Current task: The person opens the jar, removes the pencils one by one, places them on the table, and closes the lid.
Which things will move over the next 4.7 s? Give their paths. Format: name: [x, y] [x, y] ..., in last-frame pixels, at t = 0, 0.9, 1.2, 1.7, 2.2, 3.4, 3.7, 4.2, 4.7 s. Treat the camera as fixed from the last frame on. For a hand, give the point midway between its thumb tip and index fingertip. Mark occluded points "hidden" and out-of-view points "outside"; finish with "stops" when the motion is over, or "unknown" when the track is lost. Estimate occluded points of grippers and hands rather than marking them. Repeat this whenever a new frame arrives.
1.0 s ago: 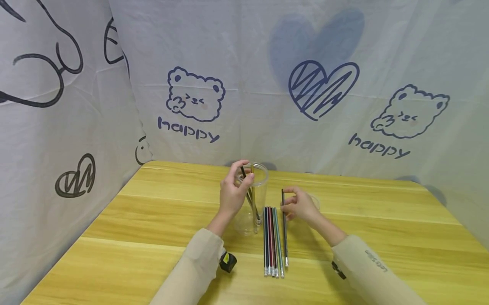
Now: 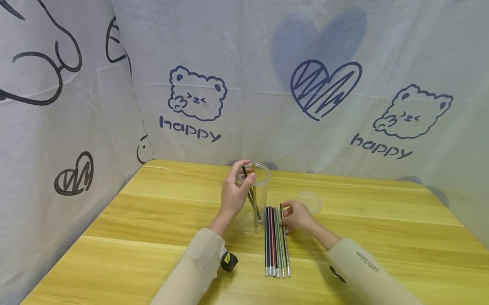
right hand: [278, 211] [277, 210] [276, 201] [279, 176] [269, 163] [246, 173] [247, 174] [249, 178] [251, 180]

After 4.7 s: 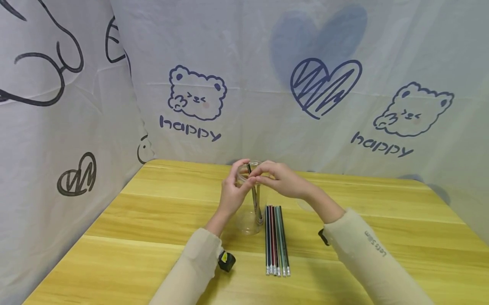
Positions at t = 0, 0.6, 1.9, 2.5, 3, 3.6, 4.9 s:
blue striped pencil: [254, 200] [255, 197] [274, 161] [288, 150] [296, 143] [295, 164] [290, 220]
right hand: [251, 179] [253, 171] [285, 140] [294, 136] [303, 130] [300, 143] [284, 197]

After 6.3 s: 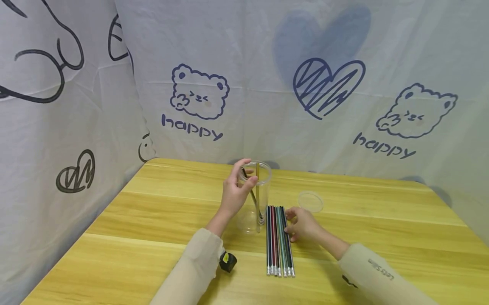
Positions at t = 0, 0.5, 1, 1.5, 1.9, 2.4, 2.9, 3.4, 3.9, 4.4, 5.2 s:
right hand: [282, 218] [282, 209] [280, 192] [280, 177] [274, 169] [264, 165] [259, 164] [260, 165] [259, 166] stops

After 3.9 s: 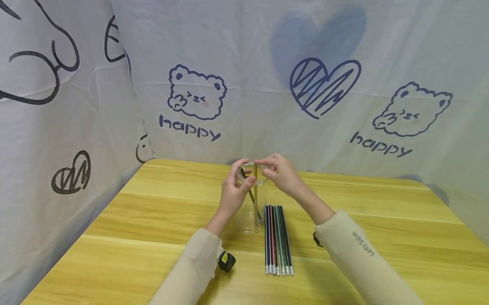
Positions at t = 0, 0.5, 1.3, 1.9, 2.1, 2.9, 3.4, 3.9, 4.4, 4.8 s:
yellow pencil: [255, 197] [259, 198] [258, 199] [258, 198] [256, 194] [262, 185] [267, 173] [271, 162] [276, 155] [289, 149]
right hand: [257, 166] [258, 168] [256, 169] [255, 165] [258, 163] [265, 154] [270, 149] [274, 145] [280, 144] [291, 138]

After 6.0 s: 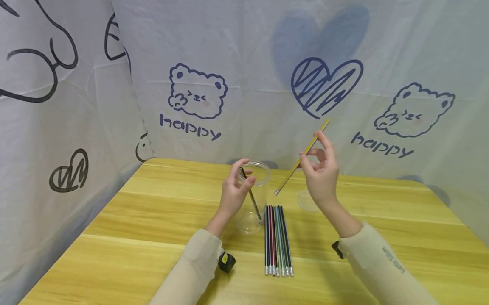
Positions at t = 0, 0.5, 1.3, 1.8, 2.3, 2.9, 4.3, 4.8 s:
yellow pencil: [303, 157] [298, 178] [295, 219] [294, 232] [293, 238] stops
right hand: [304, 144] [294, 164] [289, 199] [287, 210] [285, 218] [284, 221] [277, 171] [262, 165]

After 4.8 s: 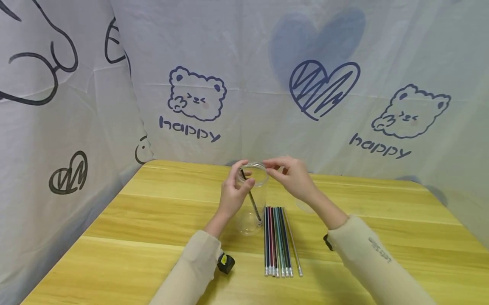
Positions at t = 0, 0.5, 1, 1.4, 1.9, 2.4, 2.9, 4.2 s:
black patterned pencil: [251, 197] [251, 197] [251, 196] [252, 198] [249, 189] [262, 163] [277, 151] [305, 153]
right hand: [261, 166] [256, 168] [250, 172] [248, 170] [251, 162] [267, 143] [283, 132] [309, 134]

